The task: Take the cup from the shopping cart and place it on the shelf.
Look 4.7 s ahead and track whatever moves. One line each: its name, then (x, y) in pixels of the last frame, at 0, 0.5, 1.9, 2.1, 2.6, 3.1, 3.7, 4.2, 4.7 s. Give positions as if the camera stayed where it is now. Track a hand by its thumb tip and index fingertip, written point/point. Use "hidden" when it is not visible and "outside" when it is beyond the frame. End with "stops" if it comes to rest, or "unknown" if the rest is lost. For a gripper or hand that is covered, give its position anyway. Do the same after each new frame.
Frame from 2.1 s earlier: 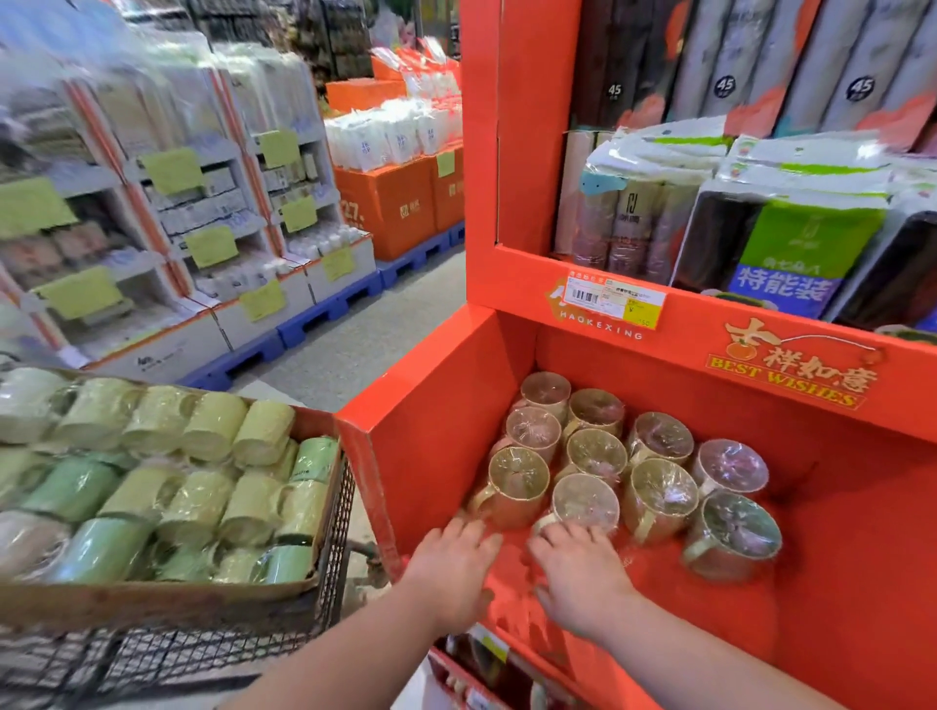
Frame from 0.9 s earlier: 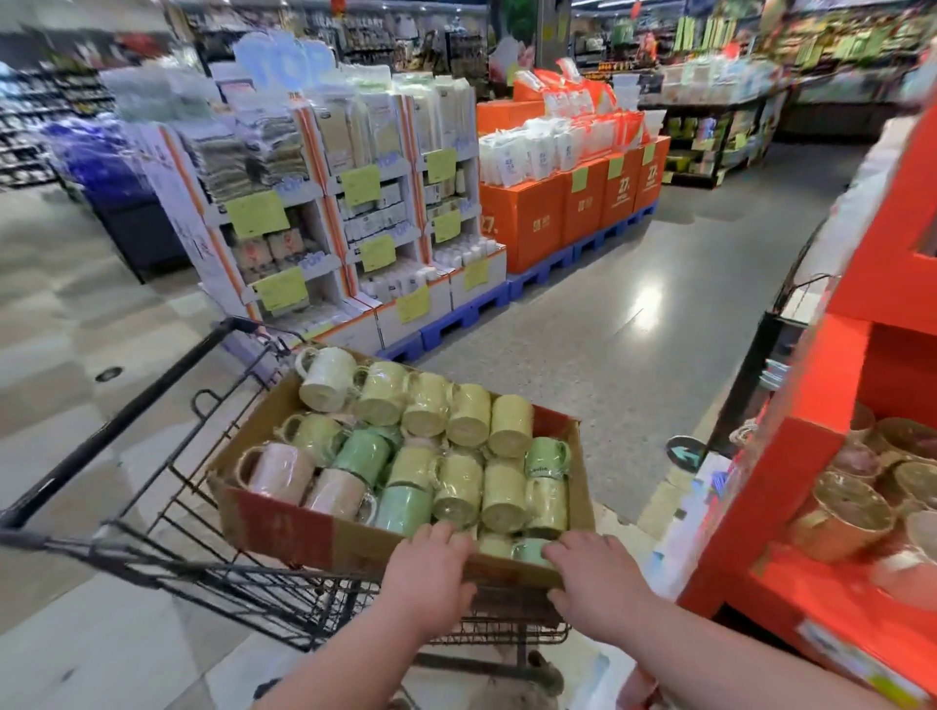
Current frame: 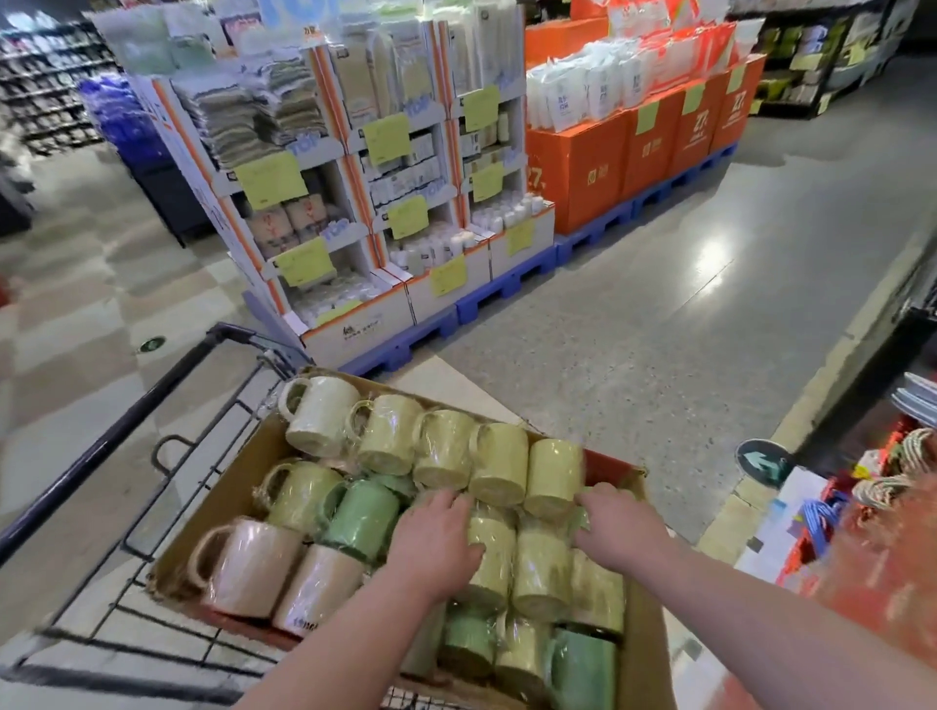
yellow-green wrapped mug: (553, 477) (553, 477) (555, 505) (554, 500) (558, 485) (569, 493) (532, 631) outside outside
yellow-green wrapped mug: (499, 463) (499, 463) (501, 481) (500, 481) (505, 477) (507, 496) (461, 611) outside outside
left hand: (484, 535)/(472, 488) (497, 447)/(472, 410) (487, 455)/(476, 456) (489, 455)/(477, 455) (504, 459)/(495, 460) (496, 482)/(489, 486) (449, 616)/(424, 621) outside outside
right hand: (572, 524)/(575, 497) (573, 459)/(590, 466) (592, 507)/(574, 499) (589, 507)/(576, 494) (582, 465)/(564, 470) (586, 463)/(572, 473) (577, 606)/(563, 595) outside outside

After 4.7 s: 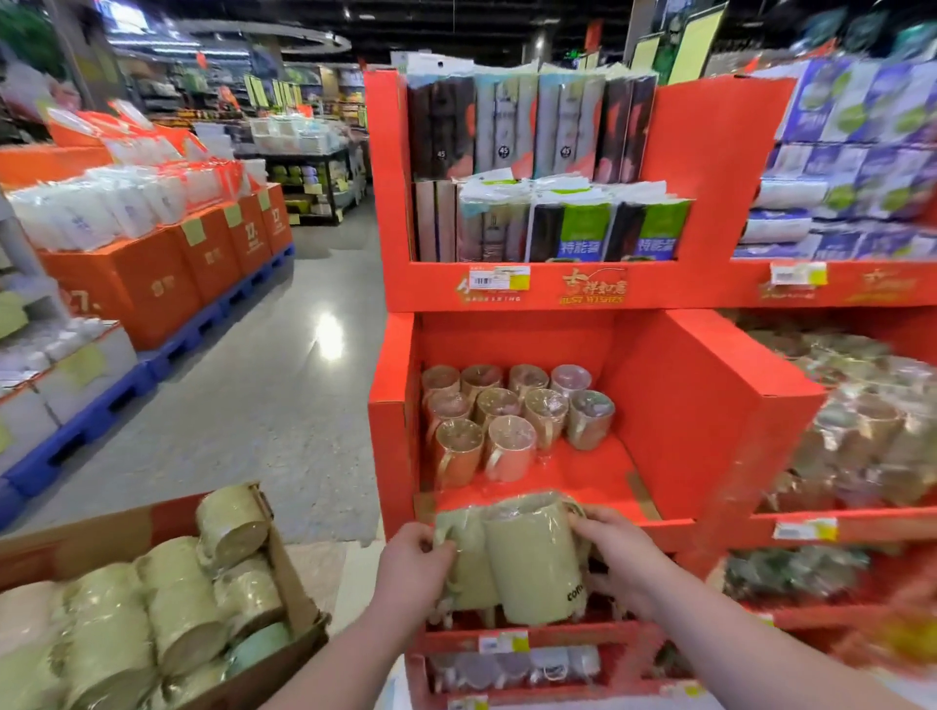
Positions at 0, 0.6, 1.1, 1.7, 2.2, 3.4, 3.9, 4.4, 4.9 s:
yellow-green wrapped mug: (533, 559) (609, 489) (596, 458) (578, 453) (565, 462) (559, 440) stops
yellow-green wrapped mug: (467, 559) (557, 484) (537, 476) (513, 458) (503, 463) (528, 461) (608, 479) (608, 451) (603, 451)
left hand: (449, 546)/(444, 553) (550, 473)/(547, 478) (529, 466)/(528, 467) (503, 453)/(501, 454) (491, 457)/(488, 461) (510, 457)/(508, 454) (574, 460)/(563, 447) (532, 508)/(516, 510) (528, 499)/(519, 499)
right hand: (560, 515)/(556, 514) (654, 459)/(657, 462) (633, 444)/(632, 447) (580, 469)/(596, 465) (589, 478)/(587, 469) (564, 429)/(559, 411) (595, 459)/(597, 420) (596, 458)/(603, 404) (591, 458)/(592, 409)

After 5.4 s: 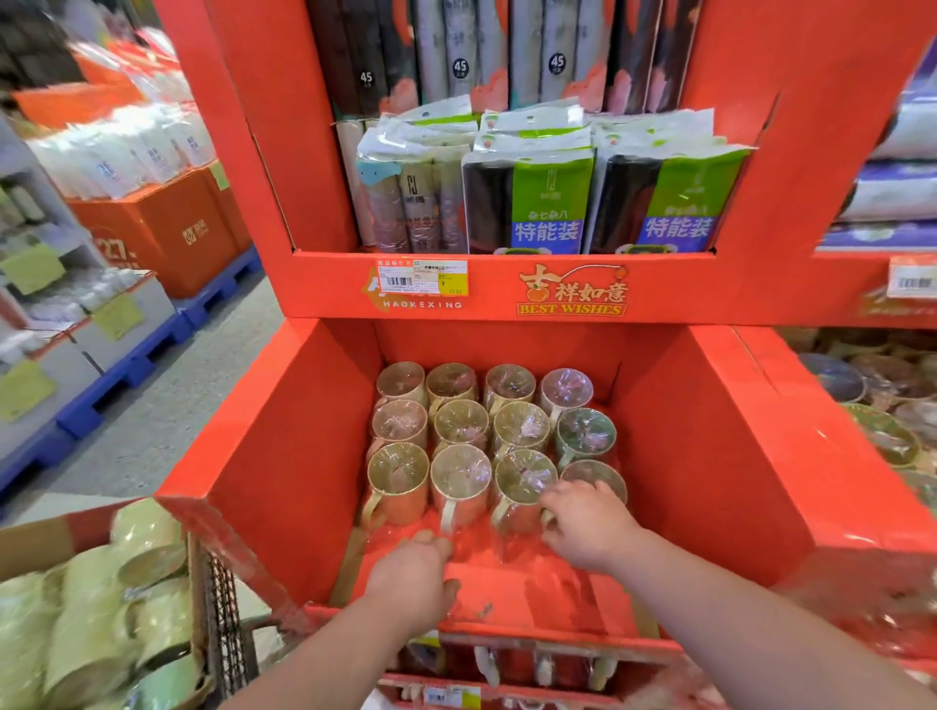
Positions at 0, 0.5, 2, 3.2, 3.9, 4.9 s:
yellow-green wrapped mug: (148, 542) (148, 542) (148, 542) (145, 536) outside outside
left hand: (456, 572)/(451, 544) (430, 633)/(418, 593) outside outside outside outside
right hand: (544, 527)/(544, 503) (507, 604)/(489, 562) outside (108, 563)/(179, 491) outside/(10, 583) outside

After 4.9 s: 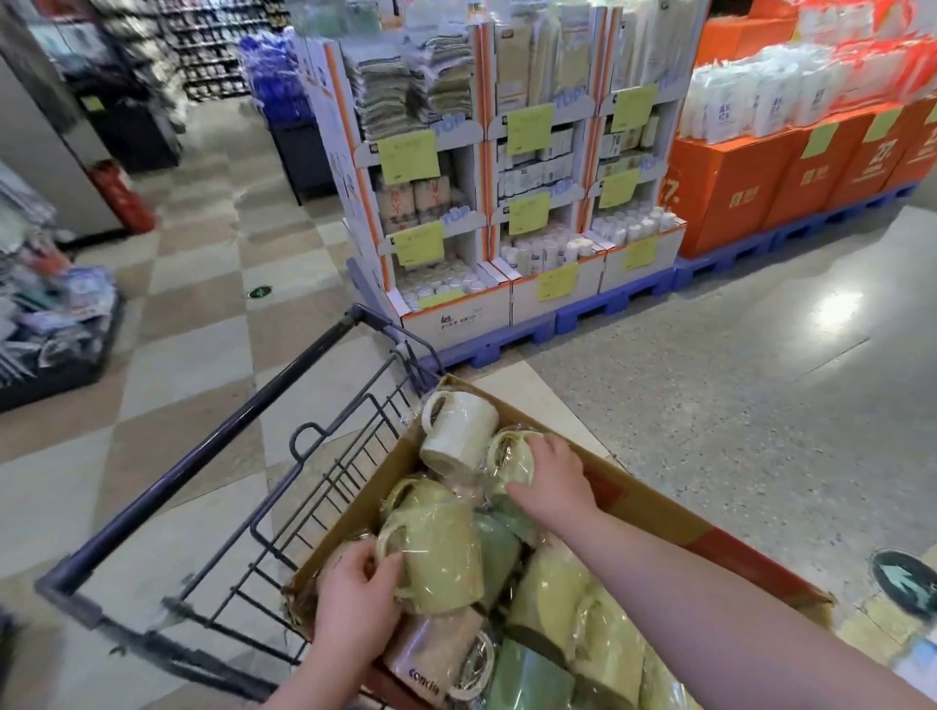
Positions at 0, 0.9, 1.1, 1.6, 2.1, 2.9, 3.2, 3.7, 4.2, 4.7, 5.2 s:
yellow-green wrapped mug: (438, 556) (461, 539) (468, 540) (490, 559) (567, 647) outside hidden hidden hidden outside outside
yellow-green wrapped mug: (517, 463) (562, 496) (567, 509) (597, 547) (687, 676) outside hidden hidden hidden hidden hidden
left hand: (399, 549)/(401, 560) (424, 534)/(424, 549) (432, 533)/(427, 550) (462, 536)/(458, 552) (539, 599)/(534, 606) outside unknown
right hand: (509, 481)/(527, 432) (580, 506)/(598, 487) (585, 505)/(602, 517) (631, 556)/(634, 554) (735, 706)/(746, 696) unknown

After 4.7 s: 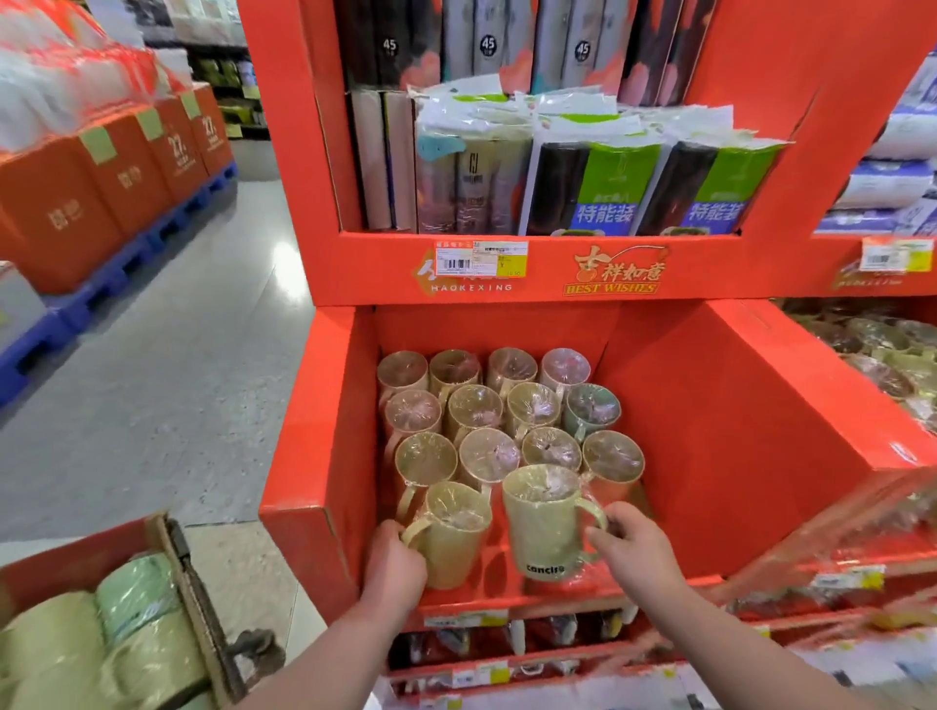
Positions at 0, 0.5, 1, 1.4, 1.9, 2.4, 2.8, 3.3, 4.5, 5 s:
yellow-green wrapped mug: (452, 533) (442, 531) (445, 531) (446, 532) (429, 526) (419, 520) (422, 526) (422, 526) (422, 526) hidden
yellow-green wrapped mug: (543, 523) (531, 521) (516, 519) (510, 527) (489, 518) (475, 512) (476, 516) (491, 517) (491, 517) hidden
left hand: (405, 553)/(411, 540) (453, 543)/(423, 489) (468, 544)/(450, 490) (459, 551)/(444, 489) (434, 546)/(436, 496) (415, 546)/(426, 514) (435, 545)/(422, 497) (452, 556)/(434, 508) outside outside
right hand: (590, 529)/(598, 537) (571, 538)/(575, 531) (516, 559)/(537, 551) (546, 529)/(527, 494) (495, 539)/(487, 496) (481, 536)/(476, 513) (482, 549)/(476, 517) (507, 532)/(485, 505) outside outside

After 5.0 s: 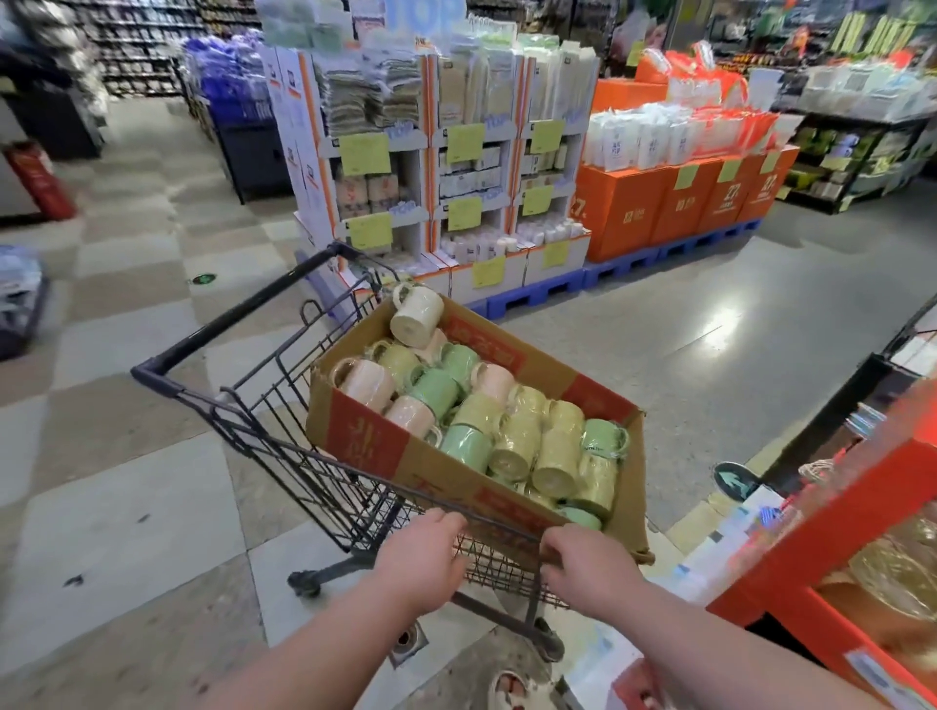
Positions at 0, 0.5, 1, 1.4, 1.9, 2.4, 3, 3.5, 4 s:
mint green wrapped mug: (466, 448) (466, 448) (466, 448) (456, 452) (476, 426) (449, 385) (322, 297) (285, 313) (297, 306)
left hand: (467, 542)/(467, 509) (432, 455)/(432, 435) (440, 417)/(437, 408) (435, 422)/(431, 415) (444, 410)/(436, 400) (423, 368)/(420, 372) (286, 291)/(288, 294) (250, 307)/(252, 311) (267, 300)/(268, 305)
right hand: (544, 554)/(538, 548) (500, 457)/(496, 457) (475, 441)/(474, 429) (463, 433)/(464, 435) (491, 407)/(492, 416) (471, 365)/(465, 364) (371, 371)/(363, 361) (339, 377)/(345, 347) (357, 379)/(384, 364)

